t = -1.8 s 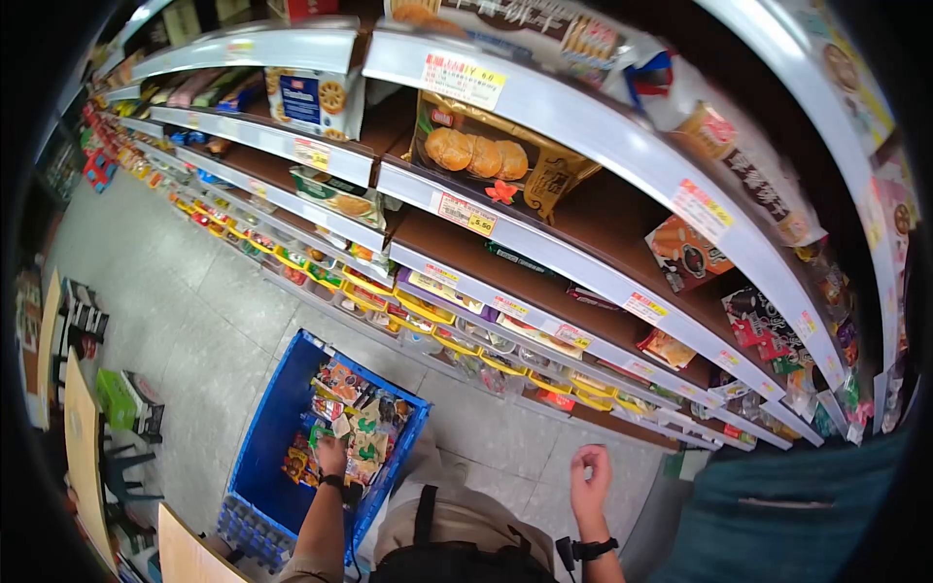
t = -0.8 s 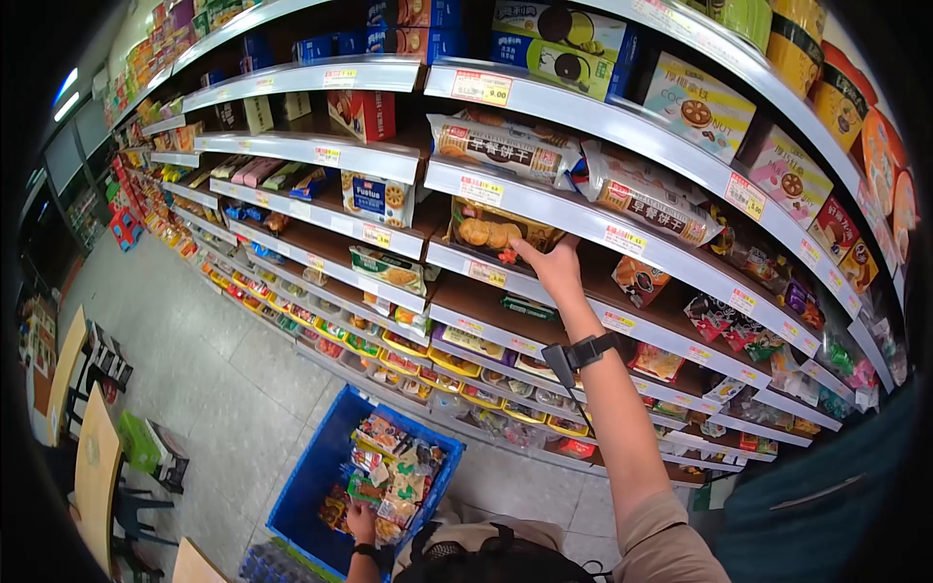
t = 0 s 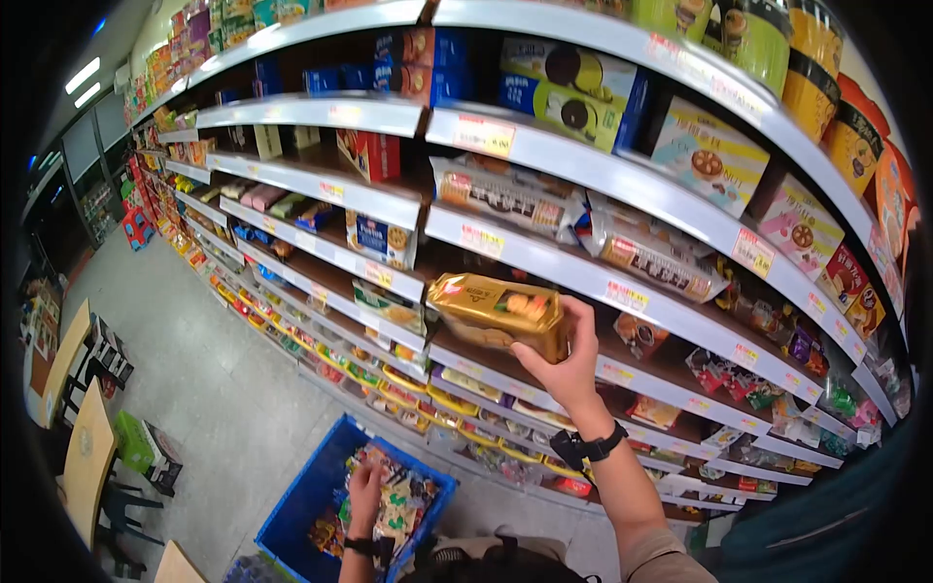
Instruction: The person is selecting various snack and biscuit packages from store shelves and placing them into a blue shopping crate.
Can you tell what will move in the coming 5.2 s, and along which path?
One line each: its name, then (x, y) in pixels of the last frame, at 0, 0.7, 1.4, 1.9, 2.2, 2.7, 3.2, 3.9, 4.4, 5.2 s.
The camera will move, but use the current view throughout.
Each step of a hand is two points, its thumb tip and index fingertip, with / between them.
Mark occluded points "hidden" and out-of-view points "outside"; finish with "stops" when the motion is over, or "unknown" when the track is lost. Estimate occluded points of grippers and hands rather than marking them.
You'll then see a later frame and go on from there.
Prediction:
gold and brown biscuit pack: (499, 315) (490, 450) (339, 484) (346, 497) (359, 486) stops
left hand: (377, 471)/(380, 472) (468, 446)/(447, 418) (321, 488)/(331, 490) (336, 502)/(348, 504) (363, 496)/(370, 506) (314, 555)/(322, 554) outside (250, 542)/(258, 547) (198, 455)/(204, 460) (199, 362)/(203, 368)
right hand: (524, 342)/(554, 304) (535, 442)/(539, 414) (544, 474)/(539, 462) (520, 509)/(521, 502) (515, 528)/(517, 522) (524, 580)/(517, 578) outside outside (303, 557)/(294, 556) (285, 474)/(277, 470)

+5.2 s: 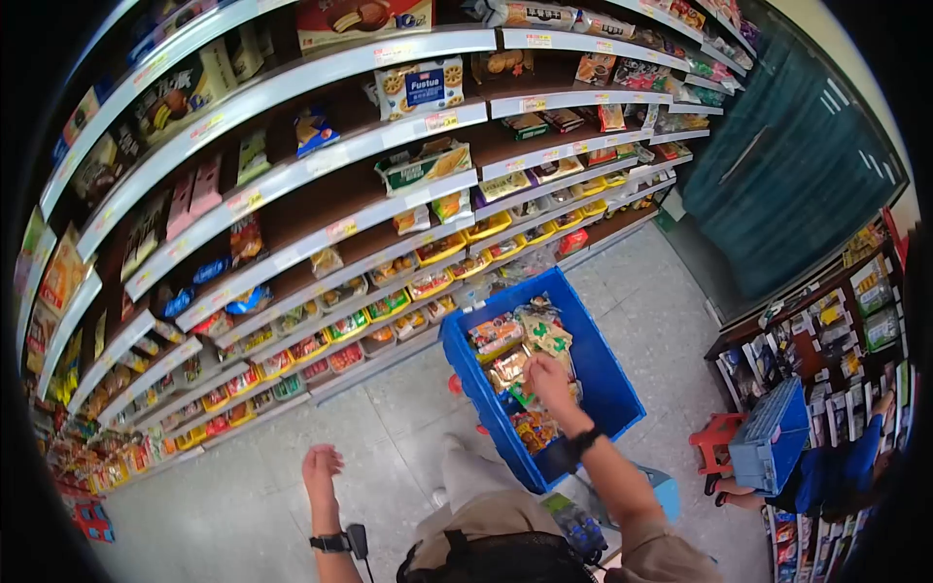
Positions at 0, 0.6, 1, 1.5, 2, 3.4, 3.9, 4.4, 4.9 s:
purple and cream biscuit pack: (503, 187) (503, 187) (507, 196) (548, 387) (512, 404) hidden (522, 386) stops
cream and red biscuit pack: (555, 171) (555, 171) (555, 171) (555, 171) (555, 171) hidden (558, 396) (533, 425) (530, 421)
left hand: (322, 449)/(330, 450) (286, 375)/(293, 381) (295, 330)/(301, 335) (359, 318)/(361, 324) (379, 332)/(379, 338) unknown
right hand: (534, 364)/(527, 370) (500, 195)/(500, 210) (515, 201)/(512, 212) (542, 397)/(558, 401) (509, 412)/(522, 410) unknown

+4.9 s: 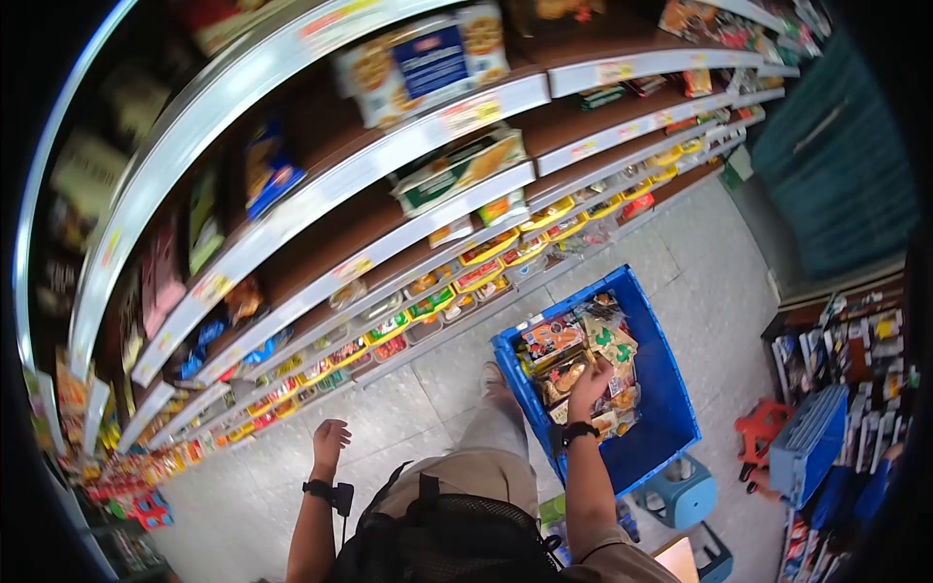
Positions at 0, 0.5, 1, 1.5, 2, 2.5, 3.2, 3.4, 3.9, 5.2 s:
left hand: (338, 426)/(346, 427) (370, 565)/(376, 564) (340, 507)/(347, 505) (356, 521)/(363, 520) (346, 522)/(353, 520) (361, 532)/(368, 532) (341, 501)/(347, 500) (357, 516)/(362, 515) (376, 498)/(381, 497) unknown
right hand: (591, 369)/(599, 361) (480, 405)/(481, 400) (499, 430)/(506, 423) (541, 440)/(558, 422) (542, 449)/(556, 434) (556, 455)/(569, 440) (560, 481)/(577, 462) (552, 489)/(572, 471) (548, 486)/(564, 469) unknown

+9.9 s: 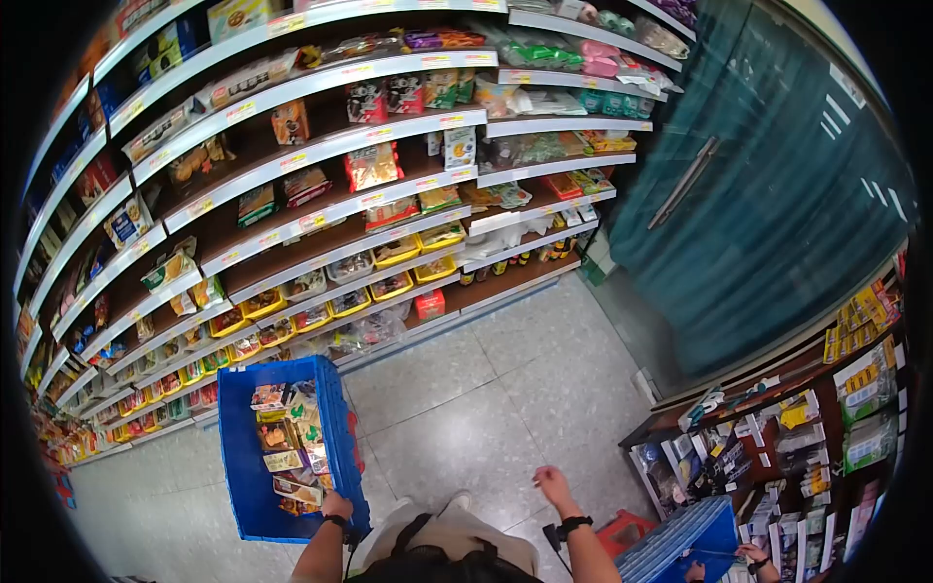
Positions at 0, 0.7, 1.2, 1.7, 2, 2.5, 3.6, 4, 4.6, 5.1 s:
white and green snack pouch: (500, 195) (500, 195) (511, 201) (522, 207) (528, 211) (531, 208) (309, 351) (286, 413) (280, 394) (280, 394)
left hand: (343, 500)/(329, 492) (358, 381)/(335, 378) (448, 304)/(452, 307) (439, 434)/(444, 435) (445, 317)/(448, 323) (456, 335)/(460, 343) (314, 353)/(307, 353) (286, 412)/(282, 414) (280, 423)/(289, 426) (371, 365)/(374, 367)
right hand: (537, 473)/(535, 471) (555, 322)/(550, 323) (538, 204)/(538, 204) (526, 200)/(528, 198) (534, 209)/(536, 211) (534, 207)/(534, 208) (366, 342)/(366, 344) (492, 356)/(496, 359) (543, 374)/(545, 377) (532, 315)/(532, 318)

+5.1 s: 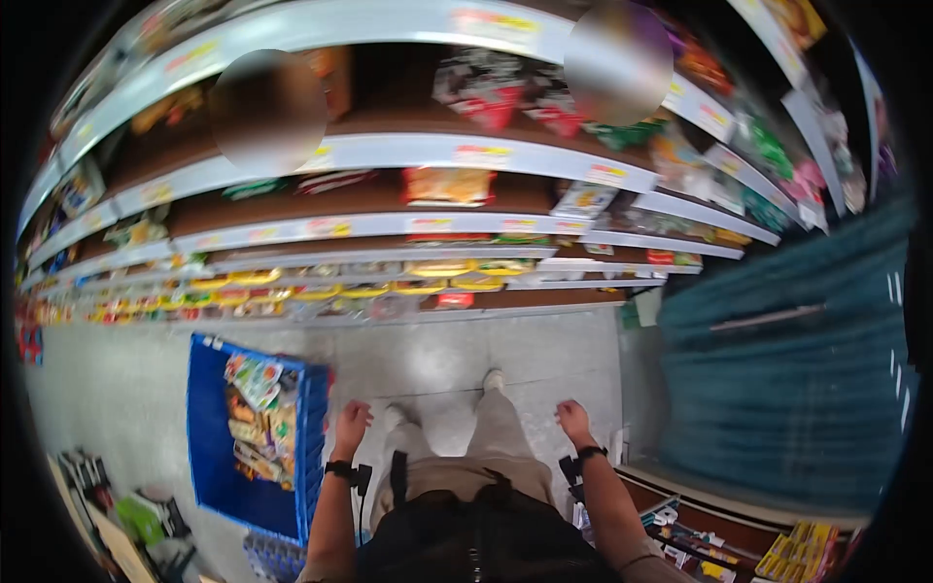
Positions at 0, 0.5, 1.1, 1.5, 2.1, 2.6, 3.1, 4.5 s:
yellow snack pouch: hidden hidden hidden (570, 300) (496, 365) (298, 426) (272, 415) (285, 416)
long white breakfast biscuit pack: hidden hidden hidden hidden hidden outside outside (254, 6)
left hand: (365, 408)/(368, 410) (395, 460)/(399, 456) (432, 451)/(437, 450) (481, 374)/(480, 380) (494, 370)/(493, 367) (287, 436)/(291, 429) (265, 422)/(262, 416) (130, 292)/(124, 278)
right hand: (560, 406)/(558, 407) (585, 250)/(586, 249) (562, 246)/(558, 249) (580, 312)/(577, 305) (522, 369)/(510, 369) (364, 457)/(362, 455) (514, 479)/(511, 481) unknown

